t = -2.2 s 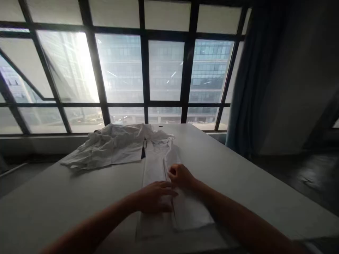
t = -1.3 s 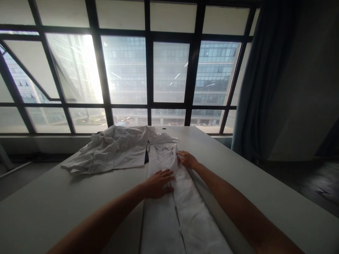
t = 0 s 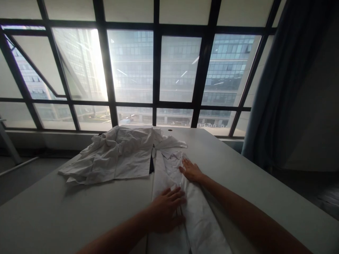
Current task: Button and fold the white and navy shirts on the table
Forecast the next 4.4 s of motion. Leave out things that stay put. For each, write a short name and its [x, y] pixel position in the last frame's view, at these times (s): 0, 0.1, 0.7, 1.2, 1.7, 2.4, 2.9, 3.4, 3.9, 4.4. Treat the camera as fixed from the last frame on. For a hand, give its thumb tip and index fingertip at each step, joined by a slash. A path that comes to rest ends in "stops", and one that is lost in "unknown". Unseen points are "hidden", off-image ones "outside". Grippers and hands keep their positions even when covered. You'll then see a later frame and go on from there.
white shirt: [179, 194] [179, 194] [178, 195] [177, 197] [179, 207] [183, 226] [180, 201] [179, 195] [181, 209] [180, 211]
left hand: [186, 223]/[190, 203] [186, 223]/[190, 203] [183, 211]/[180, 189] [173, 195]/[170, 179] [179, 201]/[177, 184] [174, 197]/[169, 201] [185, 156]/[184, 155] [183, 154]/[182, 154] [175, 175]/[171, 170] [166, 192]/[167, 181]
right hand: [179, 166]/[182, 160] [178, 164]/[182, 158] [176, 162]/[180, 157] [176, 160]/[181, 156] [176, 173]/[182, 165] [188, 197]/[188, 187] [188, 198]/[189, 190] [189, 195]/[188, 186] [188, 194]/[186, 183] [186, 183]/[184, 175]

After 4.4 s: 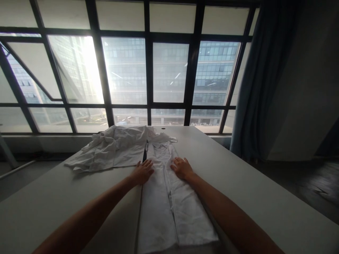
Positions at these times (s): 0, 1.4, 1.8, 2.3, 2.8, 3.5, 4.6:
white shirt: [166, 187] [170, 197] [164, 162] [164, 172] [163, 174] [163, 176] [166, 183]
left hand: [155, 173]/[156, 166] [145, 193]/[148, 191] [148, 145]/[147, 152] [150, 173]/[144, 166] [148, 169]/[145, 163] [146, 185]/[144, 176] [164, 193]/[169, 182]
right hand: [172, 166]/[171, 161] [198, 190]/[189, 188] [176, 144]/[176, 150] [178, 167]/[183, 166] [178, 175]/[179, 164] [185, 186]/[181, 175] [169, 178]/[167, 169]

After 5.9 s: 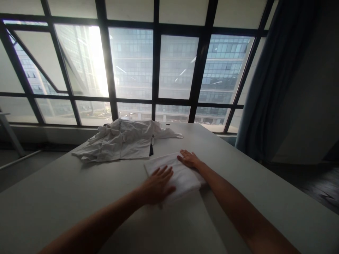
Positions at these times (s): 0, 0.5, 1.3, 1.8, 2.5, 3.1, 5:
white shirt: [175, 175] [181, 166] [188, 162] [217, 148] [220, 144] stops
white shirt: [118, 140] [118, 140] [118, 140] [118, 140] [118, 140] [123, 142] [154, 184]
left hand: [173, 185]/[173, 172] [164, 181]/[168, 172] [169, 182]/[171, 168] [170, 183]/[171, 173] [157, 164]/[157, 161] [161, 146]/[160, 150] [90, 138]/[89, 142]
right hand: [177, 156]/[180, 151] [189, 153]/[196, 150] [193, 176]/[188, 164] [203, 150]/[210, 149] [207, 147]/[210, 145] [202, 158]/[201, 158] [201, 152]/[201, 153]

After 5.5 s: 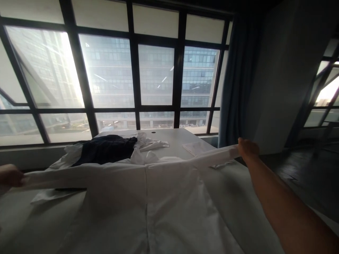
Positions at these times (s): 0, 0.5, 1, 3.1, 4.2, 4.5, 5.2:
white shirt: [147, 205] [153, 207] [153, 194] stops
right hand: [243, 144]/[240, 145] [179, 160]/[179, 159] [176, 156]/[177, 152] [221, 150]/[224, 143] unknown

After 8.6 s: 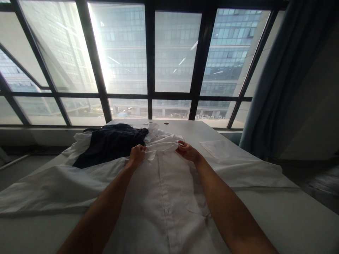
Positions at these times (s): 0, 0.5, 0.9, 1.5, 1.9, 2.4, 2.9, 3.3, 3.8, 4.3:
left hand: [146, 147]/[145, 149] [148, 146]/[148, 145] [149, 153]/[149, 153] [148, 155]/[151, 153] [148, 153]/[146, 150] [166, 151]/[166, 153] [166, 160]/[165, 158] [167, 149]/[165, 155] [168, 151]/[166, 157] [170, 152]/[169, 158]
right hand: [176, 146]/[178, 143] [175, 152]/[169, 146] [175, 154]/[174, 153] [176, 149]/[169, 148] [173, 151]/[173, 150] [173, 149]/[167, 148] [173, 147]/[169, 148] [171, 146]/[171, 139] [172, 146]/[172, 142] [173, 148]/[174, 145]

